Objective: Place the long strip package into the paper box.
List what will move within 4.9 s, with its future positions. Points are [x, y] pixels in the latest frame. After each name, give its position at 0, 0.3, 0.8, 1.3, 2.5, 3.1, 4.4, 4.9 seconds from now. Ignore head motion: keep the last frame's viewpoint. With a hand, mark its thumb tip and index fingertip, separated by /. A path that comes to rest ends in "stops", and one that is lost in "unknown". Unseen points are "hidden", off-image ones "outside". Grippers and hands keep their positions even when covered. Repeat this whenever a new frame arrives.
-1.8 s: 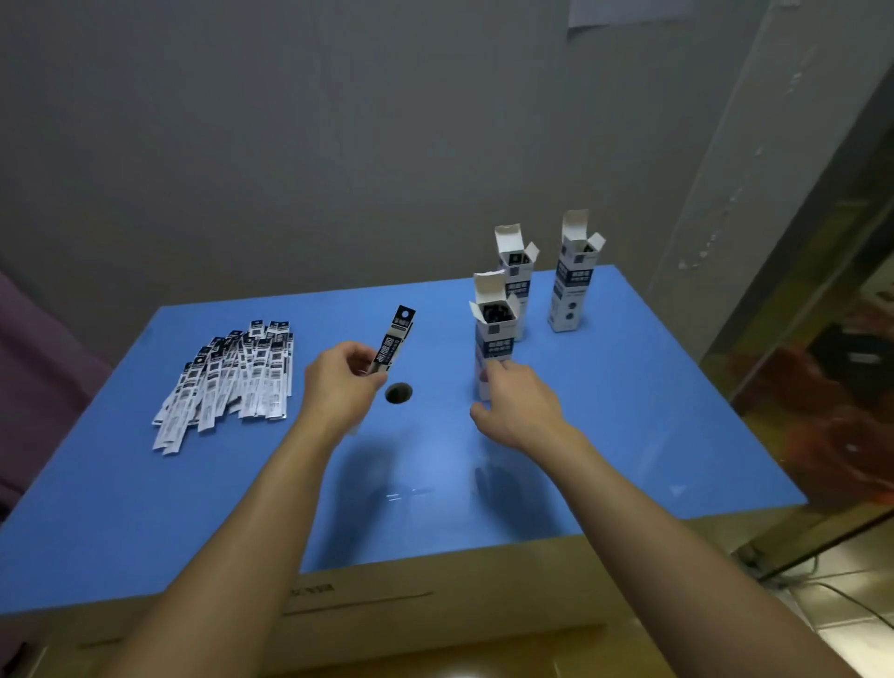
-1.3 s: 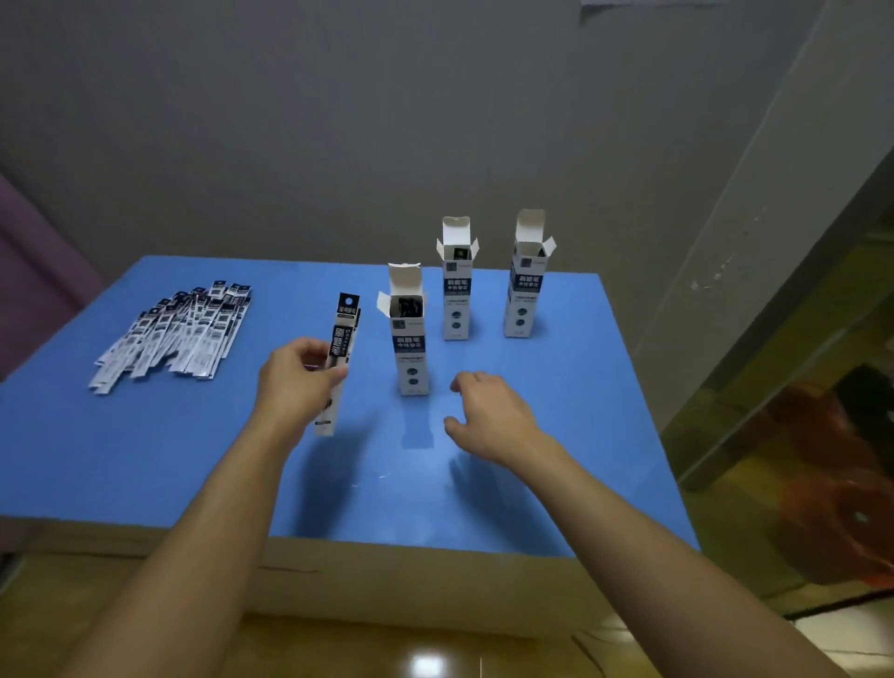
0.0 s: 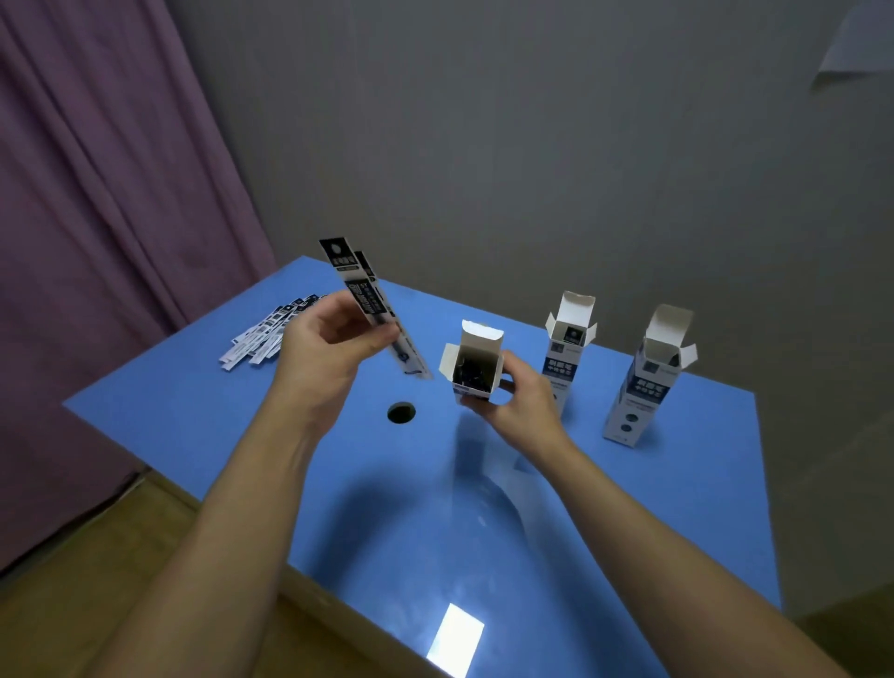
open white and navy paper box: [476, 375] [476, 375] [469, 377] [472, 381] [488, 398] stops
black and white long strip packages: [377, 308] [415, 300] [467, 334] hidden hidden hidden hidden hidden
left hand: [394, 334]/[388, 311] [443, 325]/[431, 300] [473, 347]/[478, 329] [469, 367]/[472, 341] [331, 448]/[333, 428] [246, 469]/[237, 440] [193, 352]/[199, 348] [251, 321]/[239, 321]
right hand: [463, 398]/[473, 361] [463, 399]/[473, 361] [455, 401]/[466, 365] [460, 411]/[468, 373] [494, 486]/[503, 475] [371, 465]/[375, 441] [267, 351]/[278, 342] [282, 341]/[289, 329]

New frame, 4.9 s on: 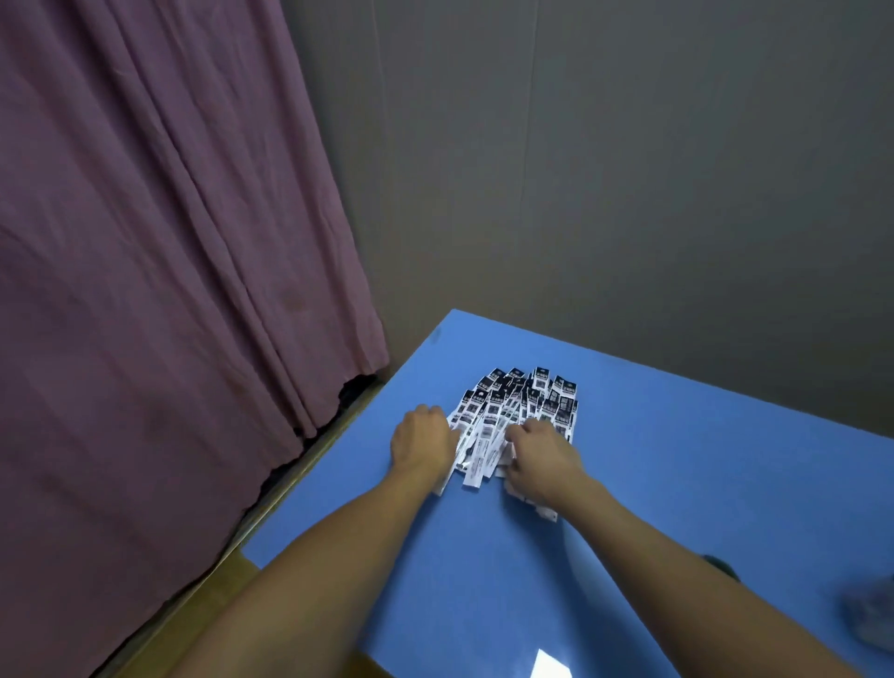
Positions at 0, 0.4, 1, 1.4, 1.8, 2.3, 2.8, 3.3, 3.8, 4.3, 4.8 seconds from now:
black and white long strip package: hidden [457, 428] [457, 424] [454, 433] [470, 461] [622, 592] [751, 623] [816, 614] outside outside outside
left hand: [457, 423]/[434, 419] [449, 433]/[448, 424] [447, 436]/[449, 435] [460, 432]/[452, 427] [488, 462]/[475, 451] [629, 607]/[617, 592] [753, 638]/[748, 626] [817, 627]/[811, 620] outside outside outside
right hand: [514, 459]/[512, 437] [514, 442]/[512, 421] [527, 440]/[519, 420] [522, 447]/[520, 426] [569, 496]/[566, 467] outside/[789, 644] outside outside outside outside outside

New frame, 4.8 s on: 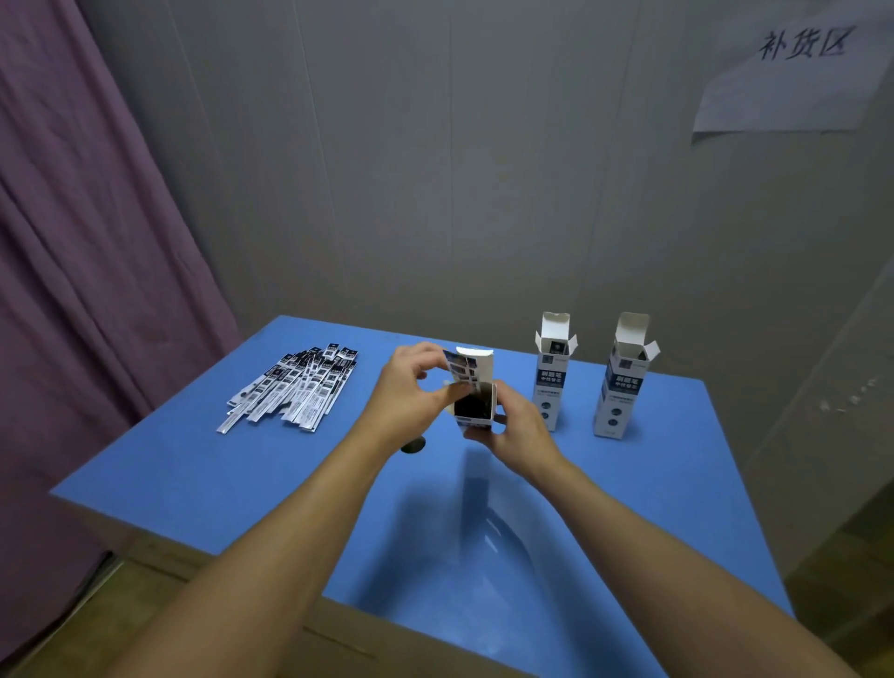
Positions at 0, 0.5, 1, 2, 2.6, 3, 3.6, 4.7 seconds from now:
open white and navy paper box: [474, 403] [477, 400] [494, 393] stops
left hand: [467, 384]/[464, 370] [462, 395]/[466, 370] [392, 418]/[398, 391] [285, 398]/[271, 376] [139, 440]/[124, 412] [122, 428]/[112, 408] [160, 357]/[158, 356] [262, 381]/[248, 378]
right hand: [466, 431]/[470, 397] [468, 430]/[471, 391] [486, 404]/[503, 386] [393, 389]/[396, 366] [270, 408]/[278, 394] [244, 410]/[256, 395] [245, 343]/[253, 336] [290, 356]/[307, 349]

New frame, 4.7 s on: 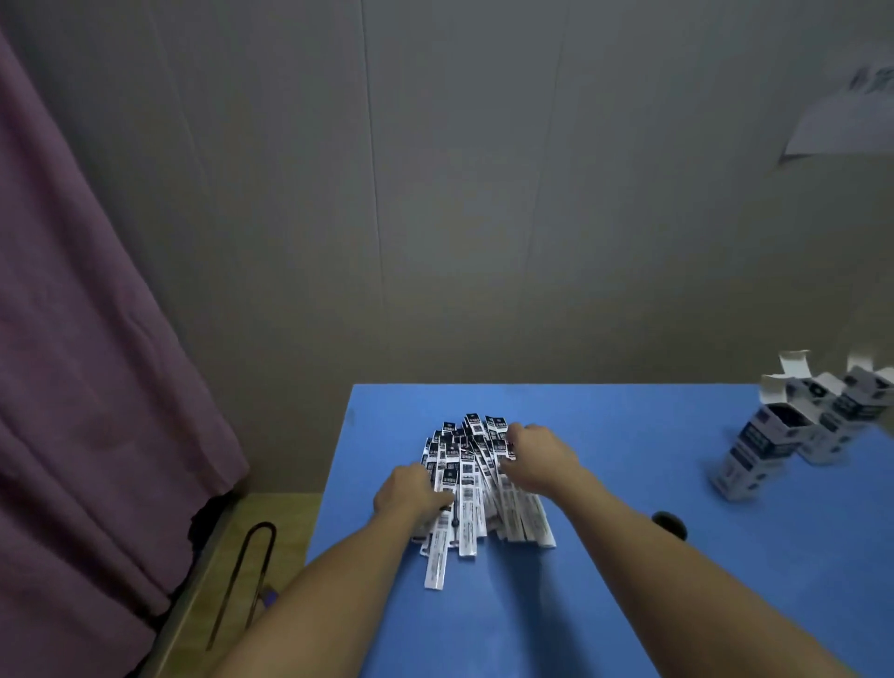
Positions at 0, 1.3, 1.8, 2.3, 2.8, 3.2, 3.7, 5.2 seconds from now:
open white and navy paper box: [761, 447] [761, 447] [761, 447] [761, 447] [761, 447] [761, 447] [761, 447] [788, 446]
pair of black and white long strip packages: hidden hidden [445, 479] [471, 416] [573, 440] [677, 467] [715, 475] [785, 468]
left hand: [450, 494]/[425, 495] [457, 489]/[439, 479] [451, 496]/[442, 485] [477, 424]/[463, 430] [578, 447]/[564, 447] [686, 476]/[677, 474] [725, 482]/[716, 480] [792, 475]/[787, 473]
right hand: [505, 455]/[511, 438] [499, 448]/[505, 435] [515, 450]/[518, 435] [537, 455]/[548, 444] [700, 542]/[717, 539] [891, 626]/outside outside [793, 469]/[779, 440]

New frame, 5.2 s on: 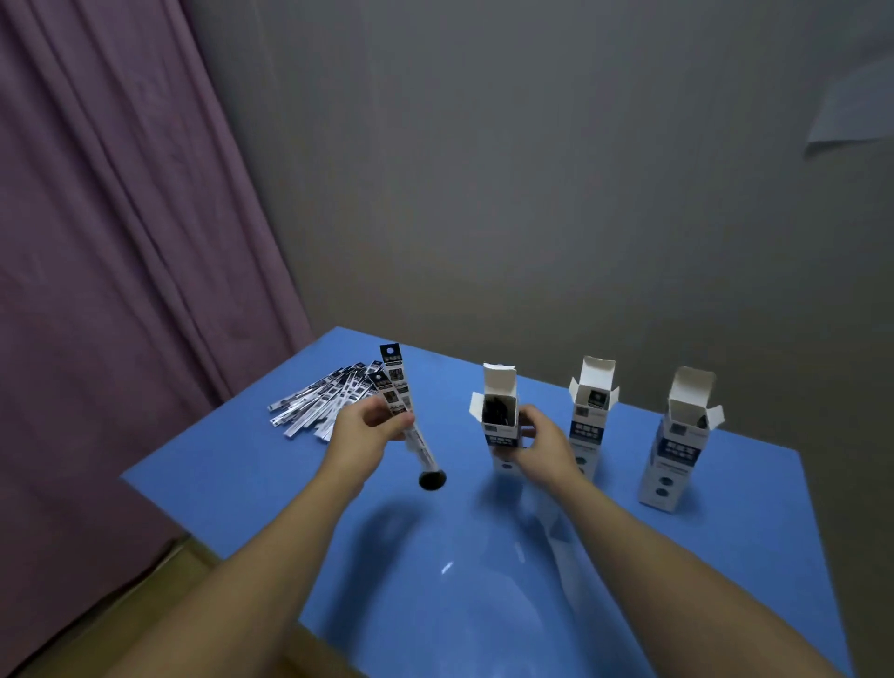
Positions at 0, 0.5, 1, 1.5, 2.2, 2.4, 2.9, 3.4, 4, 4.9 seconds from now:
open white and navy paper box: [501, 429] [489, 414] [484, 407] [476, 412] [504, 441] [521, 435] [505, 431] stops
pair of black and white long strip packages: [405, 412] [416, 331] [461, 337] [472, 364] hidden hidden hidden hidden hidden hidden
left hand: [408, 420]/[408, 417] [426, 352]/[423, 340] [469, 351]/[466, 339] [474, 374]/[476, 358] [428, 385]/[434, 377] [391, 423]/[398, 413] [365, 469]/[364, 456] [335, 495]/[327, 476] [189, 517]/[182, 491] [214, 418]/[220, 414]
right hand: [494, 450]/[505, 425] [490, 436]/[488, 403] [480, 429]/[478, 396] [471, 429]/[471, 396] [492, 450]/[509, 423] [508, 444]/[527, 421] [507, 452]/[531, 427] [489, 506]/[492, 504] [364, 466]/[369, 455] [329, 404]/[332, 396]

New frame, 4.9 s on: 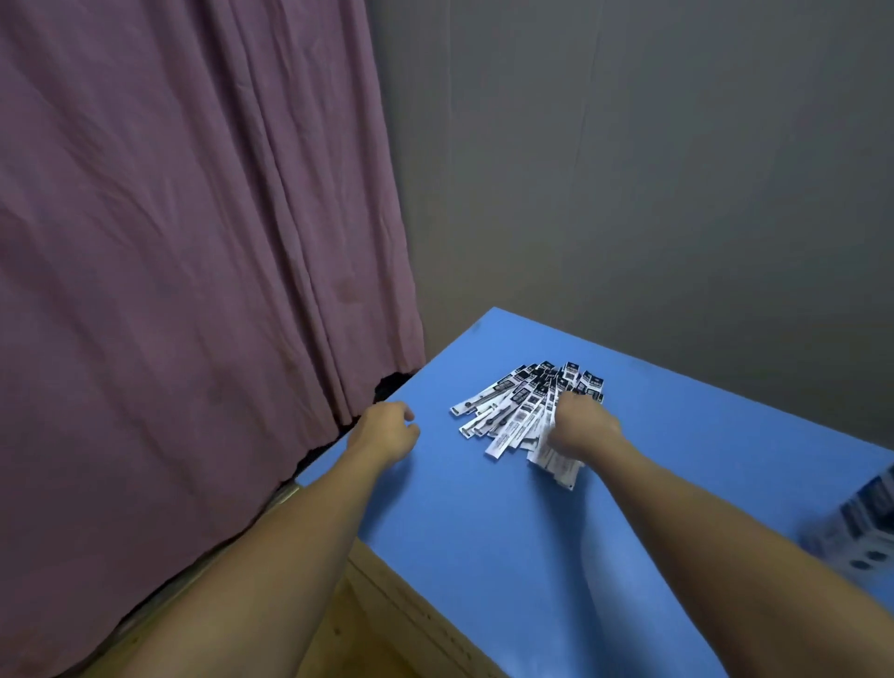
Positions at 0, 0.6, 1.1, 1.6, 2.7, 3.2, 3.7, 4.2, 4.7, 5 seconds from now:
black and white long strip package: [483, 393] [483, 393] [481, 379] [478, 375] [459, 376] [499, 354] [594, 418] [724, 483] [783, 515] [779, 509]
left hand: [410, 425]/[409, 418] [491, 387]/[476, 378] [464, 383]/[468, 383] [496, 385]/[469, 377] [448, 376]/[451, 373] [492, 362]/[497, 351] [581, 428]/[588, 420] [703, 486]/[708, 481] [773, 522]/[773, 515] [772, 513]/[770, 506]
right hand: [565, 429]/[564, 417] [574, 377]/[581, 365] [564, 376]/[565, 365] [568, 381]/[571, 367] [563, 382]/[564, 371] [587, 418]/[597, 404] [721, 576]/[738, 570] outside outside outside

